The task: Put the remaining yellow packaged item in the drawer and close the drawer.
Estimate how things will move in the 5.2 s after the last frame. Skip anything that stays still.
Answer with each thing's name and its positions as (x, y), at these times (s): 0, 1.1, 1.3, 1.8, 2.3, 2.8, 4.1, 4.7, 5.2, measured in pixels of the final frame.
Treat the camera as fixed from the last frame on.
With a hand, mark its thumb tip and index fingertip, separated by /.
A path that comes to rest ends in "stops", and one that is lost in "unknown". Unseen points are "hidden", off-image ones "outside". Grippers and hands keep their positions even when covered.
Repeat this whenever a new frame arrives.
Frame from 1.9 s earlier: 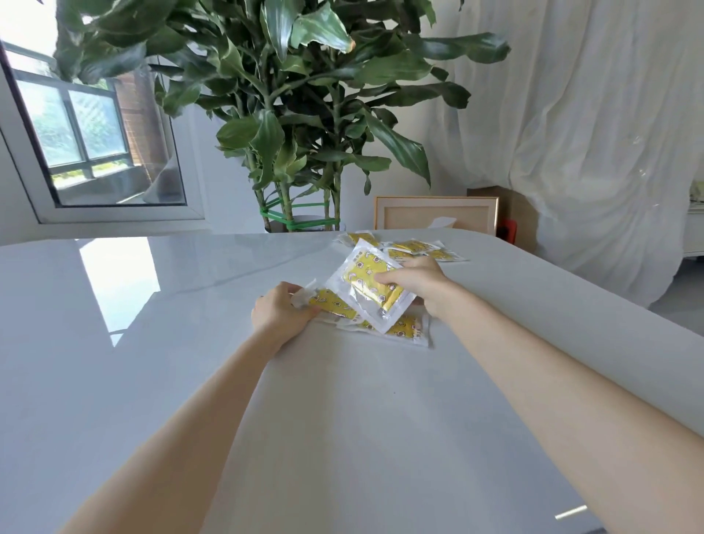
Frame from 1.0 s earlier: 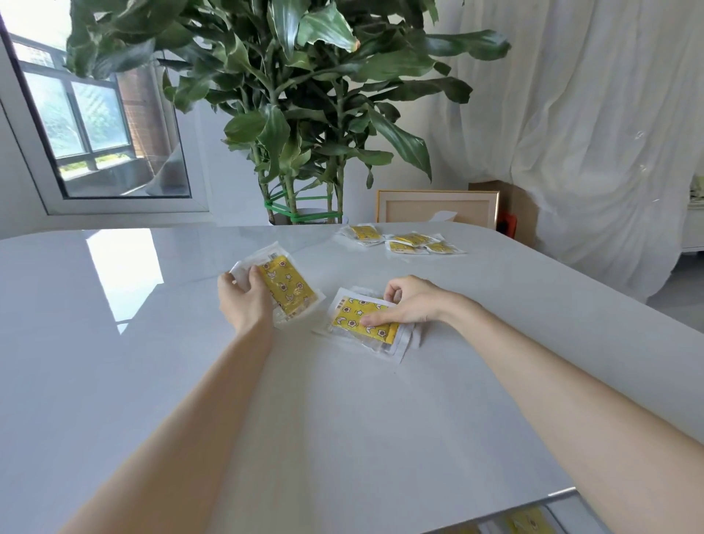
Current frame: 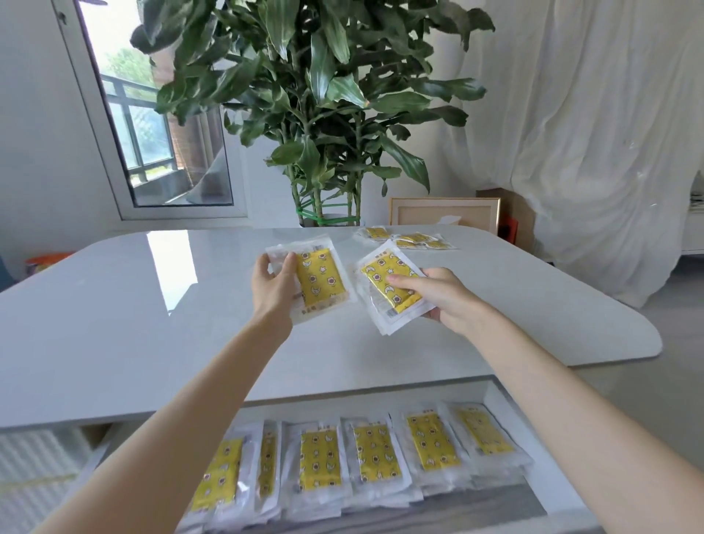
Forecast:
yellow patterned packet: (319, 277) (367, 455) (377, 452) stops
yellow patterned packet: (393, 282) (443, 430) (454, 424) (460, 420) (444, 418) (424, 426) (420, 449) (429, 435) (429, 435)
yellow patterned packet: (385, 303) (426, 460) (434, 455) (432, 445) (403, 436) (330, 440) (321, 458) (312, 457) (312, 457)
left hand: (294, 253)/(292, 257) (355, 456)/(362, 451) (366, 452)/(371, 450) (365, 443)/(317, 401) (396, 428)/(394, 432) (318, 433)/(319, 439) (305, 520)/(345, 434) (355, 424)/(367, 402) (363, 302)/(365, 281)
right hand: (383, 280)/(387, 279) (434, 438)/(442, 436) (446, 427)/(456, 421) (447, 424)/(460, 420) (434, 423)/(445, 423) (425, 429)/(435, 417) (439, 479)/(388, 438) (420, 403)/(407, 395) (440, 307)/(434, 294)

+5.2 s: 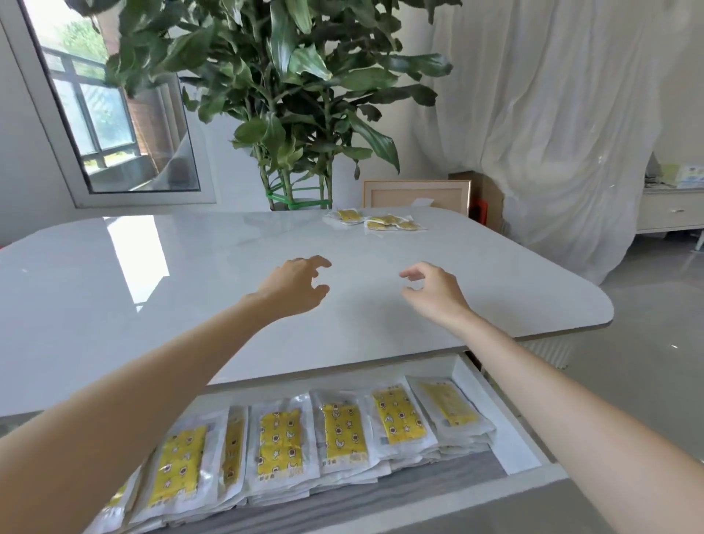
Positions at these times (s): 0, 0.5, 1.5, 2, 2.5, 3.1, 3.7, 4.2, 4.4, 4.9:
yellow patterned packet: (349, 216) (349, 216) (347, 219) (327, 240) (297, 276) (288, 299) (289, 298) (275, 282) (214, 277) (184, 279)
yellow patterned packet: (386, 220) (386, 220) (385, 223) (373, 241) (359, 278) (355, 292) (359, 298) (352, 283) (315, 282) (280, 300)
yellow patterned packet: hidden (373, 219) (376, 229) (362, 248) (347, 291) (358, 315) stops
yellow patterned packet: (408, 226) (408, 226) (409, 228) (397, 246) (391, 284) hidden hidden hidden hidden (381, 292)
left hand: (327, 284)/(330, 262) (347, 242)/(342, 221) (353, 224)/(358, 221) (334, 252)/(339, 244) (311, 290)/(313, 280) (283, 291)/(255, 279) (296, 302)/(257, 290) (264, 283)/(253, 288) (207, 280)/(200, 286) (177, 284)/(175, 287)
right hand: (406, 286)/(400, 273) (373, 248)/(384, 227) (375, 230)/(375, 219) (357, 257)/(357, 242) (333, 299)/(338, 280) (339, 290)/(380, 281) (334, 303)/(370, 287) (331, 295)/(358, 280) (305, 283)/(320, 280) (273, 296)/(303, 286)

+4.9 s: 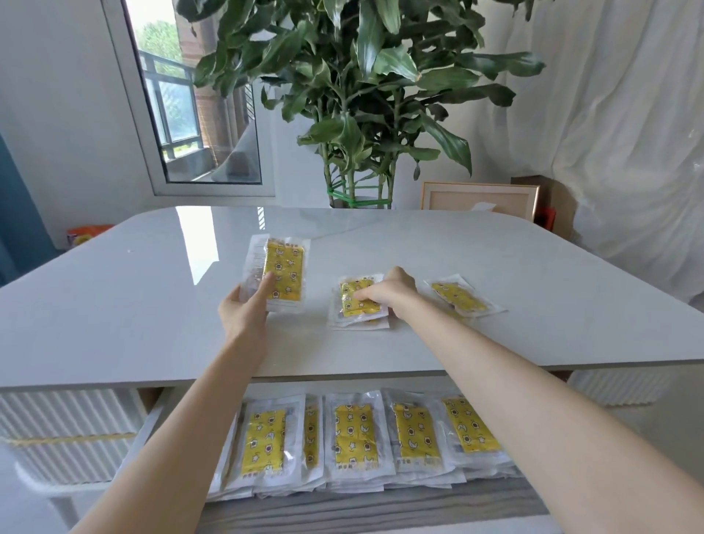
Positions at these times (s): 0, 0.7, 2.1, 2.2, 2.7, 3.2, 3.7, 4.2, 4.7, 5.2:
yellow patterned packet: (283, 271) (291, 274) (222, 442) (220, 437) (229, 440) (227, 434) stops
yellow patterned packet: (360, 297) (354, 294) (340, 425) (343, 419) (345, 413) (359, 410) (399, 416) (418, 429) (416, 428) (421, 429)
yellow patterned packet: (359, 317) (356, 318) (335, 458) (337, 449) (335, 449) (330, 440) (347, 441) (351, 439) (351, 441) (339, 437)
left hand: (274, 275)/(273, 277) (282, 277)/(279, 279) (188, 451)/(201, 440) (186, 453)/(195, 447) (203, 445)/(216, 397) (281, 442)/(307, 405) (329, 499)/(350, 410) (334, 493)/(364, 406) (346, 483)/(369, 407) (374, 433)/(385, 395)
right hand: (355, 293)/(381, 285) (341, 303)/(376, 286) (333, 444)/(338, 441) (331, 442)/(342, 425) (333, 433)/(353, 407) (341, 422)/(367, 408) (403, 422)/(414, 420) (430, 427)/(451, 424) (411, 473)/(395, 406) (425, 433)/(415, 419)

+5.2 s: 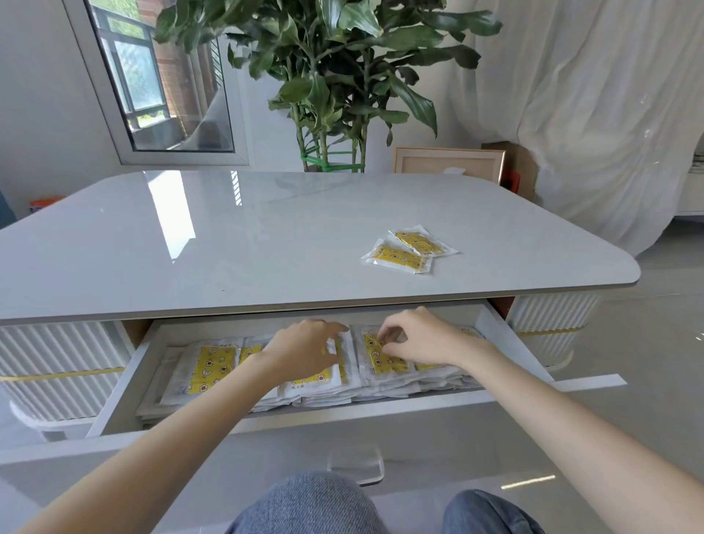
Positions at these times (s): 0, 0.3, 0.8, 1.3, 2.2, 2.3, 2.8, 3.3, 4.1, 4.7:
yellow patterned packet: (398, 258) (398, 258) (403, 257) (406, 259) (405, 289) (405, 310) (409, 361) (427, 354) (426, 354) (426, 346)
yellow patterned packet: (419, 242) (419, 242) (414, 239) (418, 240) (462, 280) (469, 302) (468, 341) stops
left hand: (339, 351)/(350, 323) (370, 285)/(378, 277) (395, 248)/(367, 241) (412, 254)/(379, 259) (393, 271)/(385, 272) (397, 288)/(392, 292) (395, 343)/(394, 346) (423, 333)/(415, 329) (433, 387)/(423, 339) (434, 361)/(430, 326)
right hand: (383, 348)/(375, 340) (425, 280)/(418, 273) (417, 240)/(433, 232) (404, 251)/(432, 227) (463, 279)/(468, 279) (469, 299)/(471, 302) (475, 342)/(477, 338) (492, 339)/(488, 331) (480, 363)/(454, 333) (475, 359)/(454, 328)

